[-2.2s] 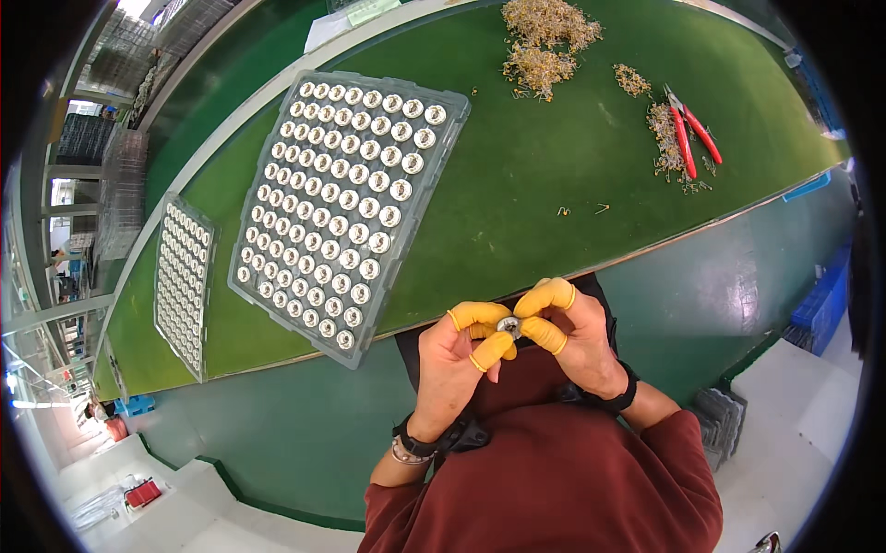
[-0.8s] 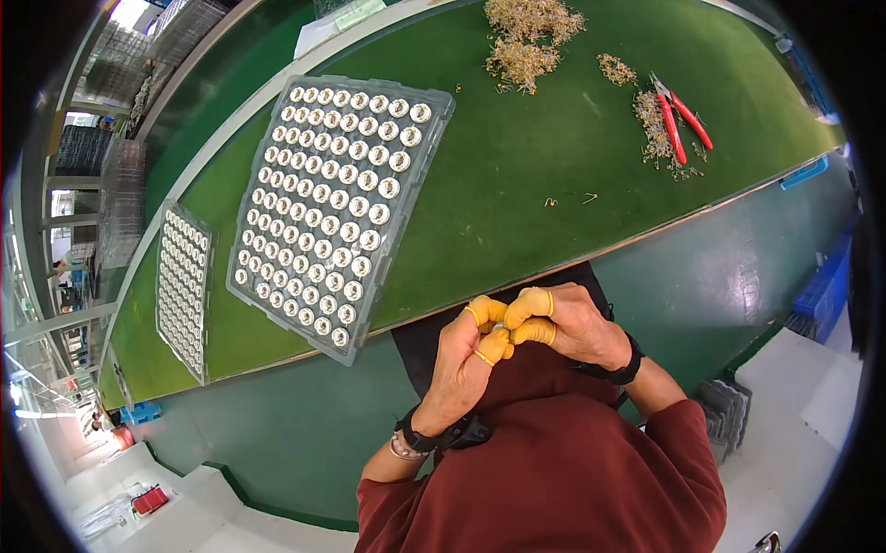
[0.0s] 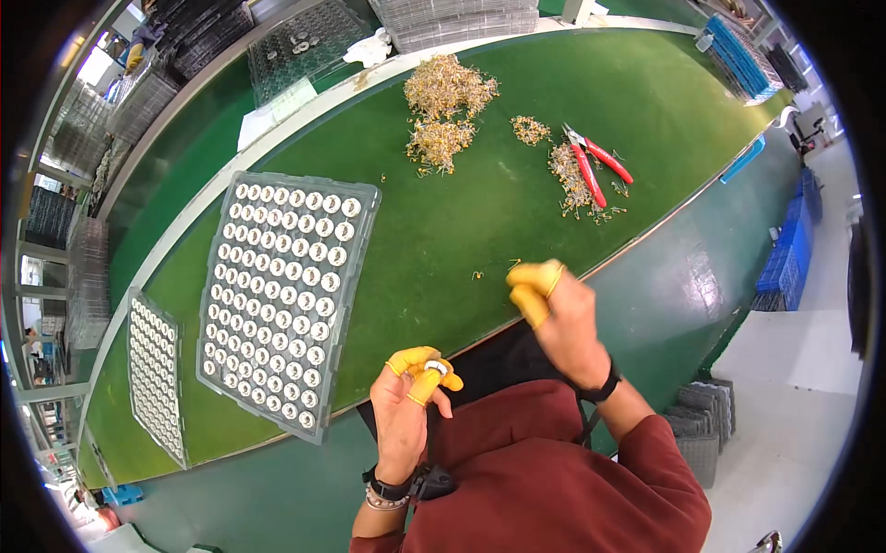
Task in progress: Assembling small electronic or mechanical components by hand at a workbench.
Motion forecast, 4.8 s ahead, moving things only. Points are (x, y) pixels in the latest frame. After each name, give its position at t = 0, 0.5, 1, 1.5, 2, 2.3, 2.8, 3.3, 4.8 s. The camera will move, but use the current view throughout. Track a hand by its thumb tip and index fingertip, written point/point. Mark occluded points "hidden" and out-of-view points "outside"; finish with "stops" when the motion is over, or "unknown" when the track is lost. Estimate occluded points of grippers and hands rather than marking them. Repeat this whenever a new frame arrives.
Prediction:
white round disc component: (436, 368) (451, 359) (473, 365) (475, 378) (463, 371) (467, 374) stops
tiny wire-lead component: (515, 261) (516, 268) (480, 342) (473, 367) hidden hidden hidden hidden hidden
left hand: (433, 369)/(436, 352) (449, 363)/(448, 345) (471, 369)/(468, 343) (463, 371)/(473, 361) (457, 370)/(456, 360) (459, 374)/(459, 362) (459, 382)/(451, 361) (461, 386)/(456, 370) (462, 387)/(457, 370)
right hand: (513, 298)/(515, 280) (531, 268)/(529, 258) (495, 346)/(498, 339) (479, 367)/(479, 358) (480, 365)/(473, 347) (477, 369)/(474, 357) (476, 363)/(477, 353) (475, 372)/(481, 364) (478, 370)/(477, 363)

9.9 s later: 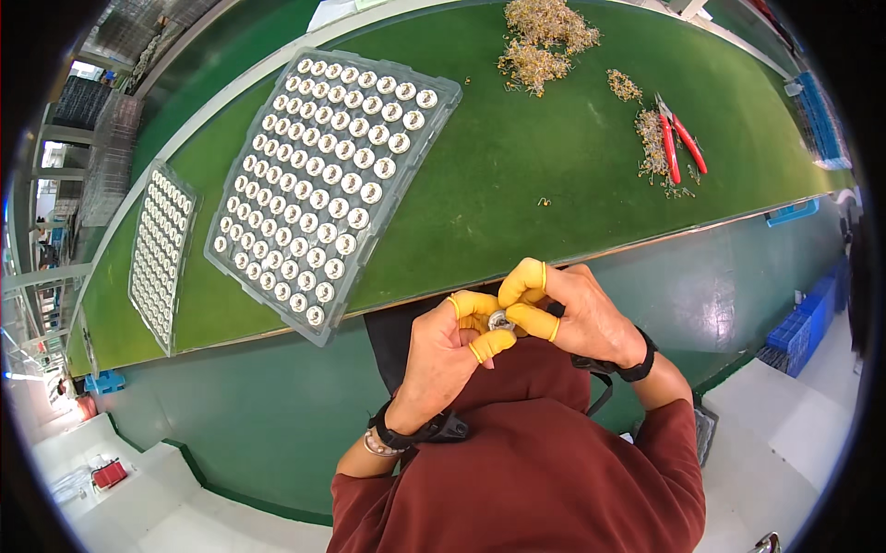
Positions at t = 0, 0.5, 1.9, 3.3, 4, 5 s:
white round disc component: (500, 322) (493, 321) (498, 306) (514, 301) (503, 304) (504, 303)
red-handled cutting pliers: (674, 137) (674, 137) (674, 137) (578, 302) (573, 312) (568, 314)
left hand: (506, 328)/(502, 307) (502, 327)/(500, 310) (502, 308)/(505, 301) (515, 305)/(521, 290) (508, 314)/(512, 298) (508, 312)/(512, 293)
right hand: (513, 313)/(516, 301) (510, 313)/(511, 305) (637, 206)/(648, 192) (575, 346)/(573, 284) (579, 346)/(572, 296) (563, 341)/(555, 300)

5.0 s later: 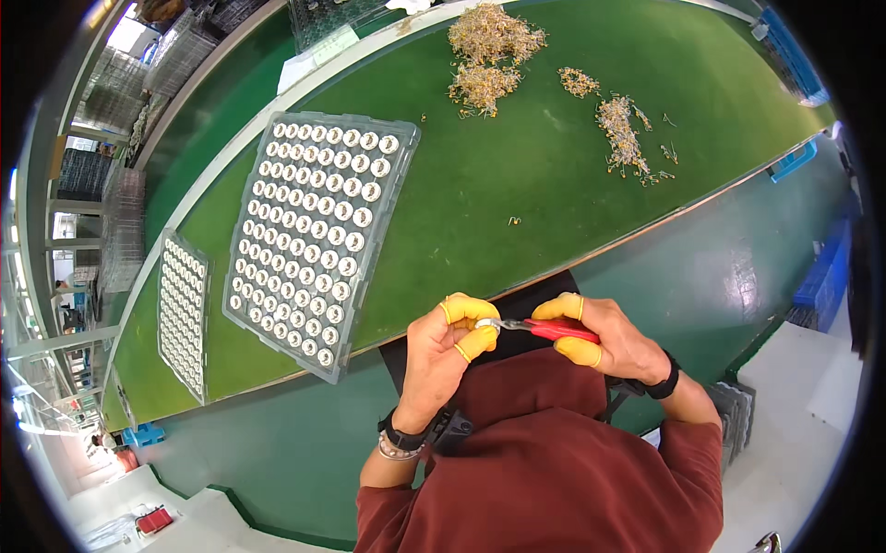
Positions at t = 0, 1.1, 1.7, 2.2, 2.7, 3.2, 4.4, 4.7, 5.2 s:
white round disc component: (487, 325) (467, 330) (474, 336) (473, 331) (474, 334) (473, 338) (480, 344) (471, 343) (470, 334)
red-handled cutting pliers: (545, 328) (684, 134) stops
left hand: (494, 333)/(494, 315) (475, 328)/(478, 317) (477, 340)/(476, 319) (471, 337)/(470, 313) (479, 342)/(471, 326) (477, 344)/(468, 328) (475, 345)/(474, 333) (470, 345)/(468, 332) (469, 340)/(467, 326)
right hand: (554, 352)/(541, 313) (491, 340)/(483, 321) (489, 339)/(483, 321) (490, 332)/(488, 309) (487, 333)/(487, 316) (490, 330)/(487, 317) (490, 324)/(485, 317) (489, 342)/(486, 323) (485, 334)/(484, 318)

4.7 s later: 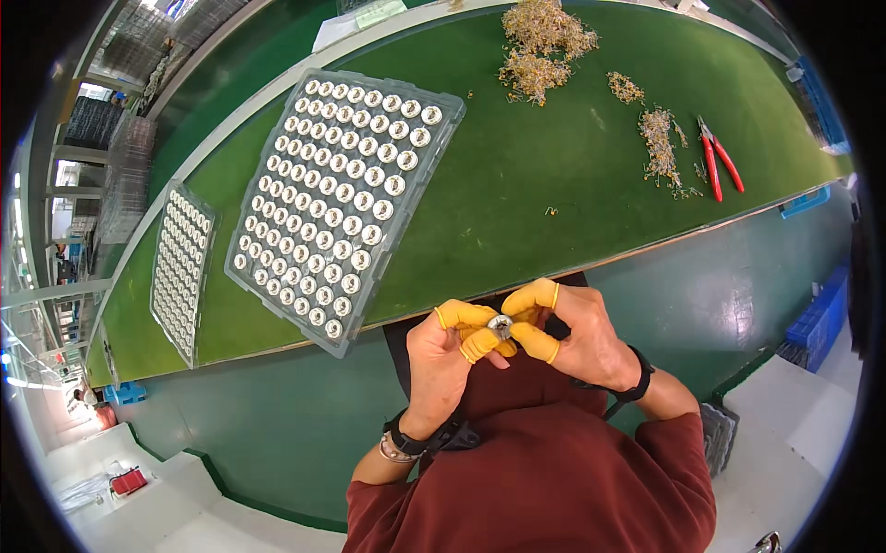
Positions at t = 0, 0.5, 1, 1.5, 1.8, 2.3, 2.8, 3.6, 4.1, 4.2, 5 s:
white round disc component: (500, 326) (499, 317) (494, 320) (245, 301) (247, 272) (245, 272) (247, 264) stops
white round disc component: (239, 261) (239, 261) (239, 261) (239, 261) (239, 261) (239, 261) (240, 264) (277, 268) (466, 230) (478, 234) (481, 224)
left hand: (494, 328)/(493, 316) (493, 324)/(492, 309) (495, 318)/(494, 312) (260, 295)/(257, 289) (256, 268)/(250, 269) (254, 272)/(247, 270) (244, 272)/(236, 267) (278, 278)/(269, 265) (460, 245)/(463, 221) (472, 245)/(476, 224) (478, 237)/(480, 219)
right hand: (514, 328)/(514, 308) (511, 320)/(513, 303) (503, 317)/(499, 306) (484, 273)/(477, 258) (519, 253)/(512, 240) (535, 242)/(527, 227) (578, 131)/(572, 113) (563, 105)/(555, 88) (558, 109)/(550, 86) (553, 101)/(541, 75) (560, 103)/(562, 94)

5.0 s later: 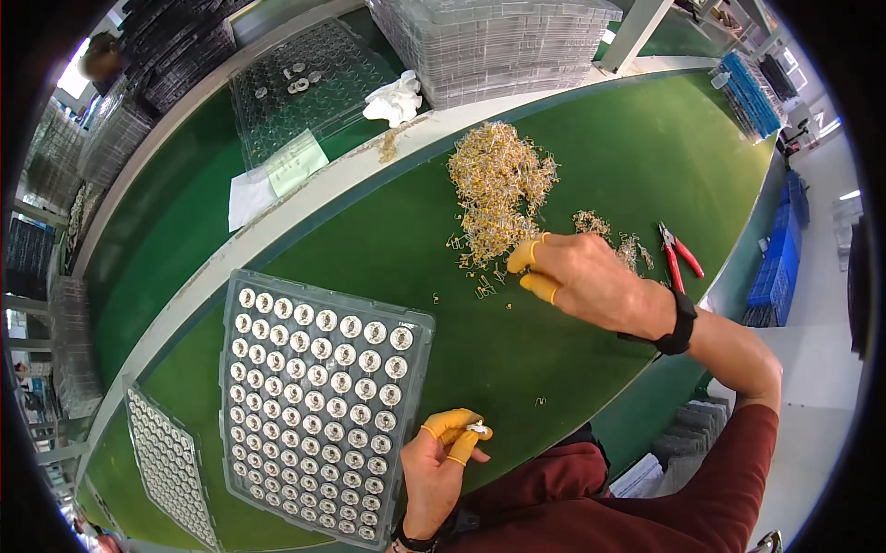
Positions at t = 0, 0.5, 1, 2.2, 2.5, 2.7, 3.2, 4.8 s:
pile of silvery wire clippings: (630, 252) (630, 252) (630, 252) (630, 252) (619, 269) (619, 281) (631, 306) (639, 284)
right hand: (531, 279)/(530, 265) (566, 270)/(562, 257) (541, 290)/(547, 273) (603, 353)/(591, 323) (633, 314)/(630, 285) (614, 295)/(616, 270) (627, 279)/(626, 257) (544, 289)/(551, 280)

